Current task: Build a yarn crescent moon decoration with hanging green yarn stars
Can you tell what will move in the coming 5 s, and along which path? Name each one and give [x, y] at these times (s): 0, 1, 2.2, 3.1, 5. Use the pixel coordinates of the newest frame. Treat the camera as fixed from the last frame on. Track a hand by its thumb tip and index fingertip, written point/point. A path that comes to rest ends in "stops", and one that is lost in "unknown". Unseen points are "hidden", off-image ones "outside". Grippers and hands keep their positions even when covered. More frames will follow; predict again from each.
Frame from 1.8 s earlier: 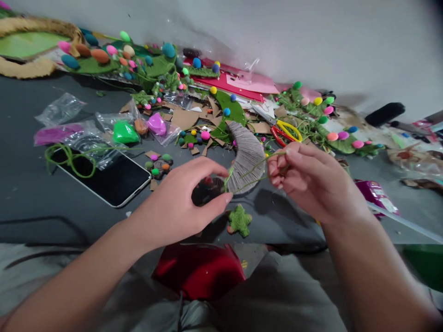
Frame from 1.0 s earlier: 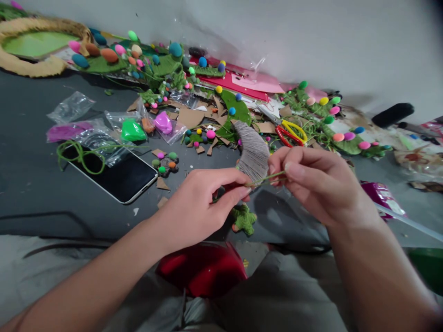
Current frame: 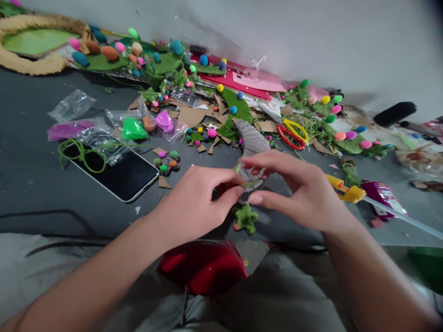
short green yarn strand: [253, 181] [246, 180] [246, 169] [253, 164] hidden
left hand: [242, 188]/[246, 194] [239, 178]/[240, 184] [234, 171]/[233, 178] [229, 167]/[228, 175] unknown
right hand: [250, 194]/[242, 167] [260, 187]/[255, 188] [259, 172]/[257, 165] [278, 165]/[280, 165] unknown

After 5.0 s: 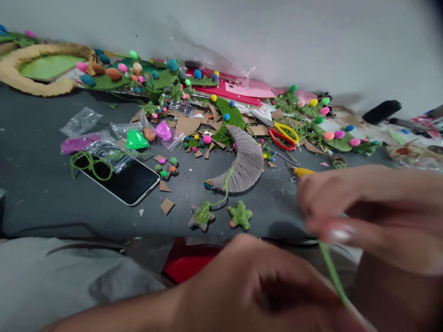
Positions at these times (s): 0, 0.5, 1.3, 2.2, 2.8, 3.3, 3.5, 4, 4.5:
short green yarn strand: hidden [249, 183] [243, 184] [240, 180] [238, 180] [246, 173] [247, 173] [247, 176] [247, 180]

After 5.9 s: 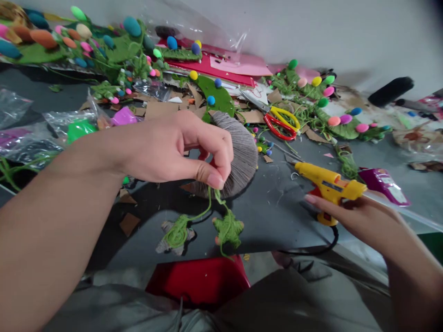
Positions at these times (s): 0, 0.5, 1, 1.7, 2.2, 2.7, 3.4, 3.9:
short green yarn strand: [220, 200] [212, 199] [211, 200] [224, 187] [229, 191] [228, 186] [219, 188] [214, 194]
yellow hot glue gun: hidden [312, 178] [295, 180] [328, 175] [332, 174] [321, 163] [303, 176] [294, 182]
left hand: [222, 178]/[219, 188] [217, 175]/[212, 179] [214, 172]/[210, 179] [231, 161]/[224, 165] [239, 165]/[234, 170] [234, 158]/[227, 163] [221, 159]/[212, 164] [217, 166]/[208, 172]

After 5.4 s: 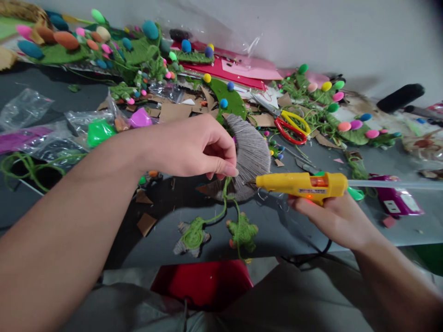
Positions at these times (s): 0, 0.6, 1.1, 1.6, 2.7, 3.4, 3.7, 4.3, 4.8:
yellow hot glue gun: [307, 185] [309, 191] hidden hidden [310, 194] stops

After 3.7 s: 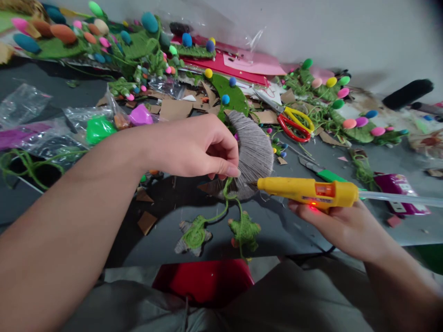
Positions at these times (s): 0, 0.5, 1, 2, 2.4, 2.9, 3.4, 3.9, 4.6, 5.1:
right hand: [292, 203]/[286, 210] [294, 203]/[286, 207] [292, 204]/[281, 203] [290, 205]/[280, 209] [290, 206]/[279, 210] [291, 205]/[280, 205] [288, 204]/[282, 208] [288, 201]/[280, 206] [287, 201]/[280, 203] [287, 200]/[278, 202]

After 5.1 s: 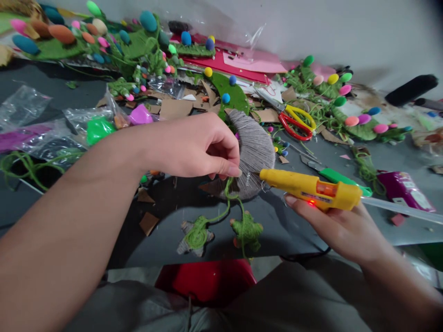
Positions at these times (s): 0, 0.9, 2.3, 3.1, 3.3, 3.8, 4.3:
short green yarn strand: [235, 198] [236, 198] [236, 198] [236, 198] [237, 196] [248, 191] [256, 206]
yellow hot glue gun: [315, 190] [316, 184] [315, 182] [361, 180] [367, 180] [348, 173] [366, 175]
left hand: [239, 174]/[227, 178] [240, 173]/[228, 178] [244, 169]/[232, 172] [243, 168]/[231, 171] [247, 168]/[235, 171] [266, 165]/[243, 169] [275, 185]/[261, 189]

